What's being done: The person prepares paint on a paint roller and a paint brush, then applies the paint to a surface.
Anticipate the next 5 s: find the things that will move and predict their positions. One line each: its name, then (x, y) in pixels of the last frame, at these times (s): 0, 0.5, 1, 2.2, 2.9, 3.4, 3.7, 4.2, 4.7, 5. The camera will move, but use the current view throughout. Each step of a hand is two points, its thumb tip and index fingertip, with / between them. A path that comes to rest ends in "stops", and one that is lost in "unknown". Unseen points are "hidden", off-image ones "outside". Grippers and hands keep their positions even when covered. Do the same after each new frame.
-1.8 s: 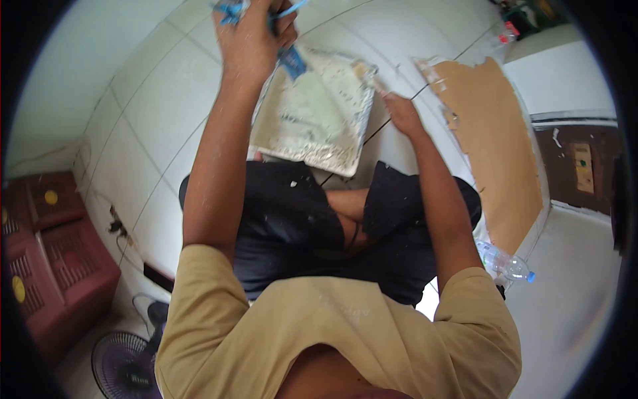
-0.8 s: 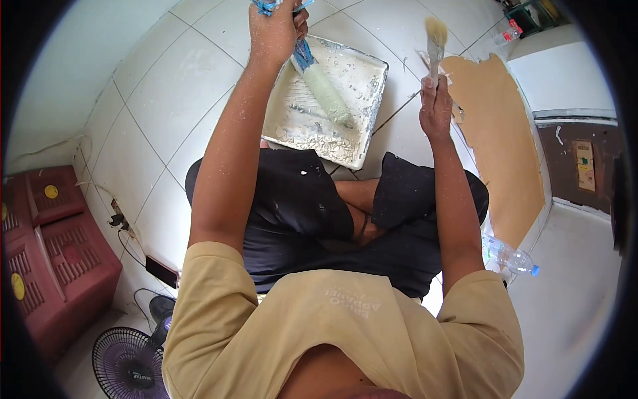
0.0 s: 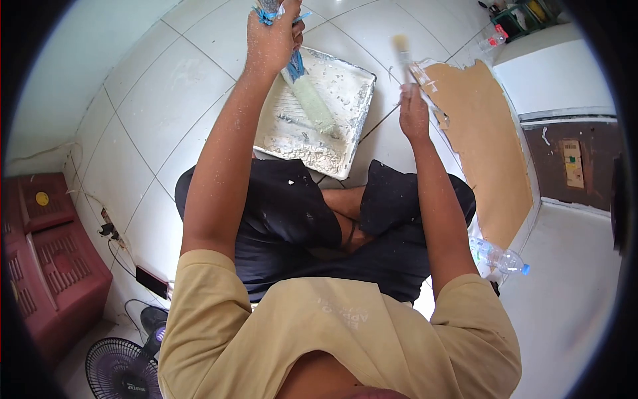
paint roller on a long wooden pole: (295, 65) (298, 64) (296, 66) (288, 72) (290, 69) (275, 58) (282, 79) (288, 72) (289, 70) (306, 78)
paint brush with pale bristles: (405, 65) (381, 89) (390, 83) (291, 141) (276, 156) (350, 108) (410, 59) (432, 93) (409, 78) (423, 82)
left hand: outside/(288, 13) outside/(301, 18) outside/(304, 15) outside/(285, 15) outside/(281, 19) outside outside/(296, 19) outside/(297, 15) outside/(287, 17) outside/(299, 30)
right hand: (400, 91)/(403, 95) (387, 107)/(393, 109) (388, 108)/(393, 107) (284, 184)/(300, 180) (276, 179)/(292, 170) (349, 141)/(356, 145) (408, 91)/(394, 97) (402, 104)/(402, 107) (404, 101)/(400, 113) (401, 106)/(403, 110)

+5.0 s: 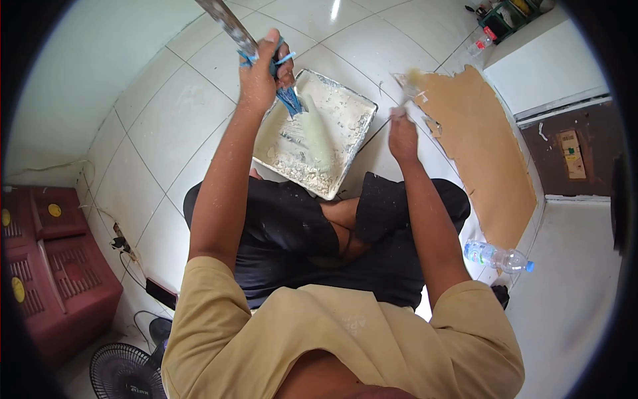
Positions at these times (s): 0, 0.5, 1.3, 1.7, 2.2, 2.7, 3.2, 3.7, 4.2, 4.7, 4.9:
paint roller on a long wooden pole: (289, 100) (294, 104) (298, 102) (291, 104) (288, 104) (303, 107) (304, 109) (305, 109) (290, 103) (293, 109) (290, 112)
paint brush with pale bristles: (408, 93) (377, 108) (387, 97) (391, 76) (419, 75) (413, 72) (406, 80) (409, 90) (386, 92) (343, 128) (349, 103)
left hand: (275, 32)/(281, 58) (284, 38)/(287, 63) (296, 36)/(294, 61) (285, 38)/(285, 62) (279, 41)/(282, 63) (293, 45)/(299, 68) (298, 45)/(299, 68) (295, 51)/(298, 74) (259, 37)/(271, 62) (295, 46)/(289, 69) (287, 46)/(284, 71)
right hand: (388, 118)/(391, 122) (385, 117)/(389, 120) (383, 116)/(388, 127) (397, 102)/(398, 107) (402, 99)/(400, 104) (399, 100)/(399, 103) (386, 109)/(386, 114) (386, 120)/(389, 127) (386, 108)/(383, 120) (362, 121)/(366, 137) (366, 116)/(369, 133)

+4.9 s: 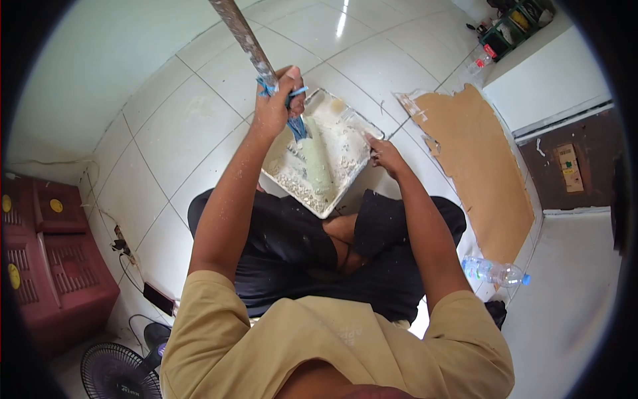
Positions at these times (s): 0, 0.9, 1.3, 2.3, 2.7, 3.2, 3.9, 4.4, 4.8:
paint brush with pale bristles: (352, 122) (388, 119) (391, 111) (420, 98) (380, 131) (376, 127) (382, 129) stops
left hand: (297, 66)/(293, 89) (296, 68)/(294, 89) (275, 67)/(273, 88) (299, 72)/(297, 84) (292, 73)/(291, 88) (295, 65)/(292, 84) (293, 64)/(294, 86) (295, 73)/(299, 94) (280, 68)/(286, 88)
right hand: (368, 134)/(370, 151) (384, 139)/(385, 152) (395, 126)/(392, 132) (401, 125)/(402, 127) (384, 151)/(389, 155) (374, 151)/(382, 150) (380, 151)/(387, 153) (385, 147)/(390, 153) (381, 153)/(386, 160)

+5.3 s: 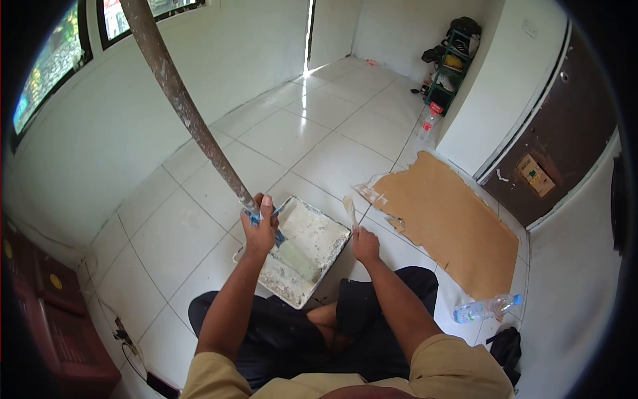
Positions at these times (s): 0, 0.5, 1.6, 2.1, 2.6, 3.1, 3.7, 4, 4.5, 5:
paint roller on a long wooden pole: (278, 237) (276, 239) (275, 238) (271, 242) (272, 240) (268, 232) (270, 228) stops
paint brush with pale bristles: (352, 213) (362, 204) (347, 223) (355, 204) (347, 204) (315, 185) (315, 194) (342, 155) (320, 166) (313, 200)
left hand: (265, 195)/(266, 210) (258, 194)/(262, 211) (259, 194)/(260, 211) (247, 200)/(250, 217) (259, 195)/(259, 212) (245, 195)/(253, 211) (250, 192)/(256, 209) (242, 193)/(250, 211) (262, 187)/(264, 205) (260, 186)/(262, 205)
right hand: (352, 231)/(355, 236) (355, 234)/(358, 237) (349, 233)/(352, 239) (356, 221)/(353, 231) (346, 229)/(349, 237) (316, 203)/(318, 213) (314, 207)/(319, 215) (331, 180)/(328, 186) (314, 197)/(315, 201) (313, 213)/(320, 218)

